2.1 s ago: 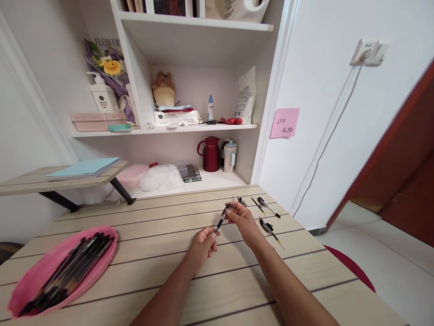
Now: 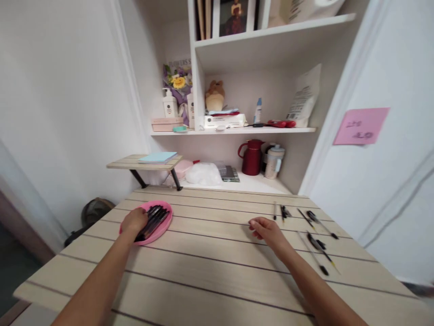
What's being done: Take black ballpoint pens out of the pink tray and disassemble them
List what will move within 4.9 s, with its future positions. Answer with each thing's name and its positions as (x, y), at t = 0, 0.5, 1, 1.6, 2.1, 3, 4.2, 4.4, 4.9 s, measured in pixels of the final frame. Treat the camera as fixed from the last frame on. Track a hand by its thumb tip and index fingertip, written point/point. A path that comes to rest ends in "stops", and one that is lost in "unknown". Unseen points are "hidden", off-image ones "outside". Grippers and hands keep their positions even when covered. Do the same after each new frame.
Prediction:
clear pen barrel: (312, 254) (309, 242) (297, 238) (290, 233) (289, 229) (291, 228) (293, 224) stops
black ink refill: (327, 257) (327, 257) (327, 257) (318, 224) (311, 197) (319, 200) (324, 200) stops
small black pen end piece: (324, 270) hidden hidden (286, 246) (282, 241) (282, 241) hidden hidden hidden
left hand: (144, 216)/(145, 218) (230, 219)/(234, 216) (293, 231)/(292, 234) (289, 225)/(291, 226) (293, 227)/(295, 226) (295, 229)/(297, 229) (298, 234)/(296, 229) (298, 232)/(293, 227) (296, 232)/(292, 226)
right hand: (250, 223)/(249, 227) (303, 254)/(304, 257) (299, 249)/(300, 256) (336, 255)/(334, 256) (308, 204)/(310, 201) (309, 207)/(314, 212) (313, 207)/(314, 209) stops

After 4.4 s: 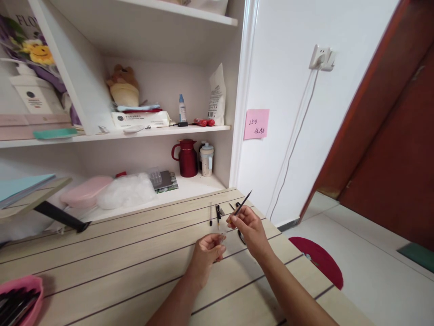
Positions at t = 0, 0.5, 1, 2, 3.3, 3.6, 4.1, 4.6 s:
clear pen barrel: (220, 241) (219, 239) (219, 238) (216, 246) (209, 244) (209, 244) (216, 245) (218, 245)
black ink refill: (241, 205) (241, 205) (243, 208) (236, 208) (220, 214) (219, 214) (236, 218) (240, 221)
left hand: (227, 247)/(224, 239) (226, 247)/(223, 238) (224, 245)/(221, 237) (217, 238)/(221, 230) (208, 233)/(205, 230) (210, 233)/(211, 229) (219, 244)/(223, 238) (221, 245)/(225, 240)
right hand: (234, 216)/(235, 216) (233, 218)/(234, 217) (231, 220)/(234, 217) (230, 221)/(230, 216) (223, 226)/(217, 223) (230, 219)/(230, 221) (258, 203)/(252, 206) (259, 203)/(253, 209)

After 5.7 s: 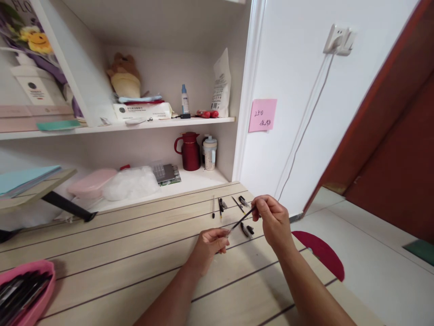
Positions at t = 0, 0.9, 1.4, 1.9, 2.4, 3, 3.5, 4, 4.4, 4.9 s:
clear pen barrel: (224, 236) (223, 236) (213, 234) (213, 232) (209, 229) (205, 227) stops
black ink refill: (243, 218) (243, 218) (231, 209) (228, 207) (229, 203) (213, 224) stops
small black pen end piece: hidden hidden (215, 253) (217, 253) (218, 245) (214, 242) (213, 243) (214, 240) (215, 238) (215, 236)
left hand: (229, 241)/(230, 234) (228, 238)/(229, 231) (214, 224)/(214, 217) (212, 223)/(212, 216) (205, 219)/(203, 217) (200, 218)/(197, 216) (201, 218)/(198, 217) (202, 220)/(200, 215) (202, 219)/(199, 217) (201, 219)/(197, 218)
right hand: (258, 201)/(253, 206) (261, 201)/(254, 207) (251, 201)/(246, 204) (243, 205)/(241, 205) (231, 212)/(230, 215) (212, 239)/(216, 245) (212, 241)/(219, 245) (213, 241)/(223, 243) stops

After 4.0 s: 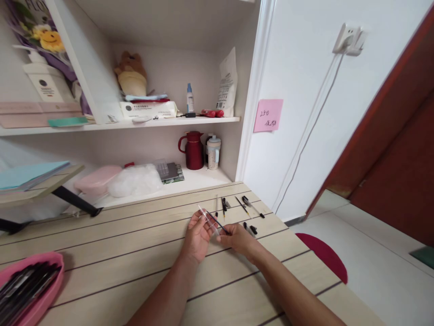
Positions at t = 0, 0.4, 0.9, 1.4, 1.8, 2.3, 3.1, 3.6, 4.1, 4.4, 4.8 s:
clear pen barrel: (209, 221) (210, 224) (208, 222) (206, 222) (208, 222) (205, 221) (199, 219) (199, 219) (205, 222) stops
black ink refill: (217, 222) (217, 223) (217, 223) (216, 221) (219, 218) (219, 219) (221, 228) (220, 213) (242, 213) (243, 214) (233, 226)
left hand: (206, 218)/(204, 213) (206, 217)/(203, 215) (205, 217)/(201, 216) (202, 215)/(200, 213) (210, 219)/(208, 212) (206, 217)/(203, 213) (203, 215)/(201, 216) (203, 215)/(201, 219) (207, 216)/(206, 220) stops
right hand: (216, 239)/(226, 242) (217, 243)/(228, 240) (216, 241)/(225, 241) (217, 229)/(219, 240) (219, 227)/(223, 237) (218, 236)/(227, 237) (224, 238)/(228, 241) (224, 221)/(222, 229) (227, 218)/(225, 220) (226, 219)/(224, 220) (220, 226)/(216, 220)

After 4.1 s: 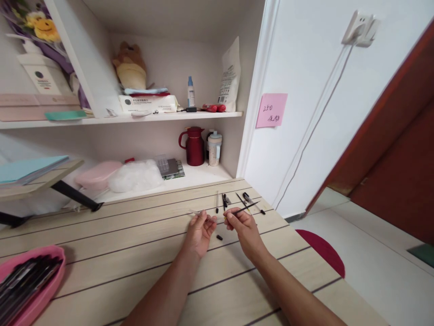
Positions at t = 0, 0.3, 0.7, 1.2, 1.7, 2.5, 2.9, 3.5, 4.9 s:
black ink refill: (243, 209) (244, 210) (233, 222) (197, 217) (190, 216) (190, 211) stops
small black pen end piece: (219, 237) (219, 237) (219, 237) (219, 237) (220, 234) (221, 231) (223, 226) (221, 227) (218, 225)
left hand: (207, 212)/(206, 216) (208, 212)/(208, 217) (209, 212)/(209, 217) (202, 211)/(204, 216) (205, 212)/(207, 217) (215, 217)/(210, 221) (213, 216)/(208, 216) stops
right hand: (228, 214)/(225, 216) (226, 215)/(225, 216) (221, 222)/(216, 216) (221, 236)/(221, 234) (223, 236)/(220, 237) (225, 236)/(223, 236) (228, 230)/(227, 231) (226, 232)/(226, 232) (221, 228)/(219, 230)

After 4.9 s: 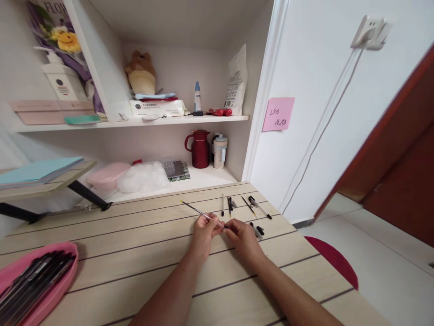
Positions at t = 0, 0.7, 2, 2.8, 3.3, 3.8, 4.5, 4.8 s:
clear pen barrel: (212, 220) (211, 220) (212, 221) (216, 224) (217, 224) (233, 237) (227, 227) (226, 227)
black ink refill: (195, 210) (194, 210) (199, 211) (210, 218) (212, 216) (236, 224) (257, 213) (249, 212)
small black pen end piece: (226, 227) (225, 226) (225, 229) (231, 242) (230, 242) hidden hidden hidden
left hand: (218, 218)/(215, 218) (218, 218)/(214, 218) (218, 220)/(214, 218) (219, 221)/(215, 212) (219, 218)/(222, 218) (239, 238)/(239, 243) (232, 232)/(234, 235) (229, 230)/(232, 231)
right hand: (227, 231)/(226, 233) (227, 229)/(225, 231) (226, 231)/(227, 239) (222, 228)/(222, 239) (223, 226)/(221, 239) (244, 209)/(238, 212) (299, 195)/(290, 197) (265, 200)/(262, 198)

